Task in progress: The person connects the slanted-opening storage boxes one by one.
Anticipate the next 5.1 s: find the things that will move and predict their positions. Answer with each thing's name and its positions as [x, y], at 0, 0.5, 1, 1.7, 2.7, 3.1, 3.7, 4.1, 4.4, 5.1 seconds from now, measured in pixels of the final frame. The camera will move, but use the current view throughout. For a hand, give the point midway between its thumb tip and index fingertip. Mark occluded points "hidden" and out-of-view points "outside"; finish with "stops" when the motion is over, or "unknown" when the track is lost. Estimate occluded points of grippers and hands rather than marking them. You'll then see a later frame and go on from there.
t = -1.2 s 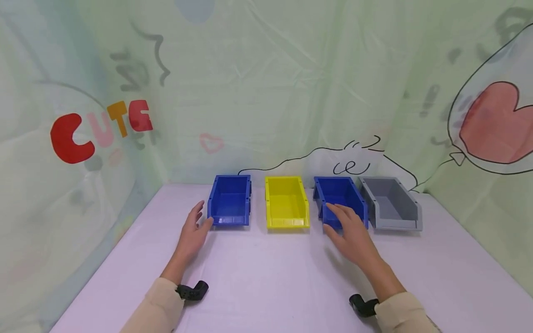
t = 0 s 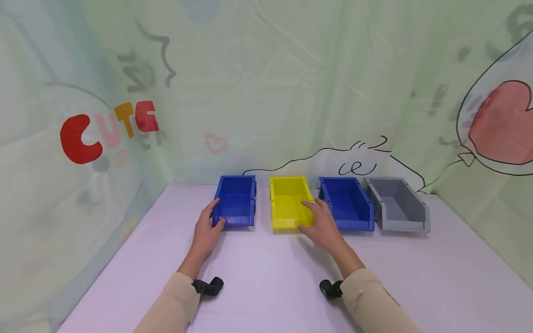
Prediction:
yellow storage bin: [291, 203] [290, 204] [290, 204] [291, 199] [281, 188] [280, 186] [282, 184] [282, 185] stops
right hand: [312, 214] [308, 218] [315, 211] [318, 209] [306, 196] [305, 192] [308, 190] [308, 192] [309, 194] [309, 197]

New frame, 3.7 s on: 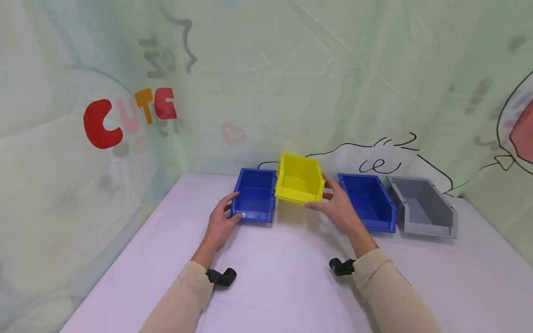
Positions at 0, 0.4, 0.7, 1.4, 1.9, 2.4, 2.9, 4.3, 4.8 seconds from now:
right hand: [326, 187] [327, 189] [326, 191] [327, 194] [327, 195] [327, 195] [326, 197] [287, 188] [283, 193]

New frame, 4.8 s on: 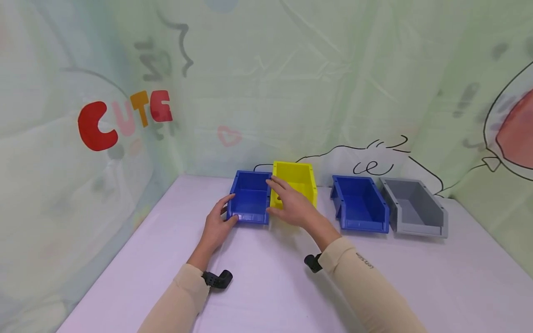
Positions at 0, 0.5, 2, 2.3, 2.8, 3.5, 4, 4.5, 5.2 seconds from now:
yellow storage bin: [294, 188] [293, 187] [291, 198] stops
right hand: [278, 195] [279, 195] [280, 207] [279, 208] [279, 202] [298, 187] [323, 182] [346, 180] [379, 184]

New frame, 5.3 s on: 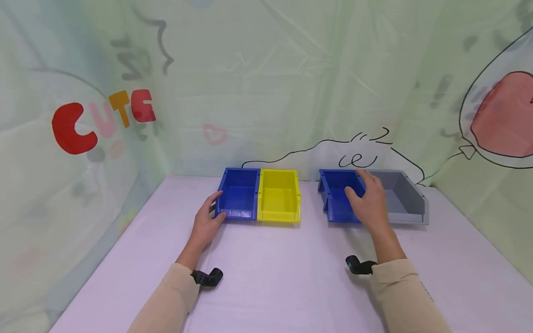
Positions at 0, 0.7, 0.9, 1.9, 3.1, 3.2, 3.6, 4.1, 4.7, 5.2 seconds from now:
blue storage bin: [346, 195] [346, 195] [345, 196] [338, 195] [332, 184] [330, 184] [326, 184] stops
right hand: [364, 178] [368, 190] [368, 192] [370, 198] [365, 186] [363, 186] stops

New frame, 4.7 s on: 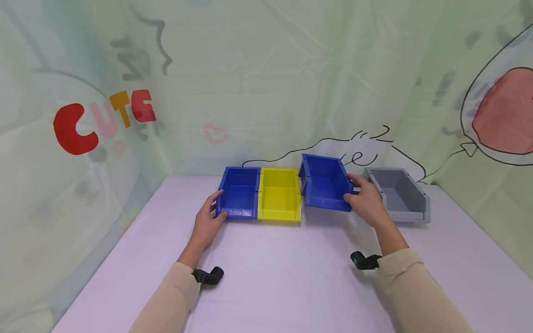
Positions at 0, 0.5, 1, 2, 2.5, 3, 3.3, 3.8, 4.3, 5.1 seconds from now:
right hand: [360, 184] [359, 183] [359, 183] [355, 184] [346, 176] [329, 178] [318, 186] [311, 192] stops

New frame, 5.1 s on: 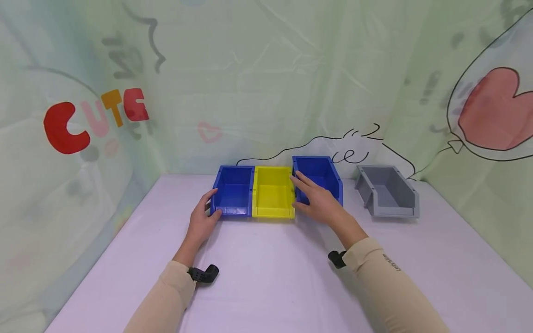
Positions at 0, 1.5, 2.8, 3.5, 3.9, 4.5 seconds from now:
right hand: [303, 190] [303, 198] [301, 200] [300, 201] [300, 197] [310, 183]

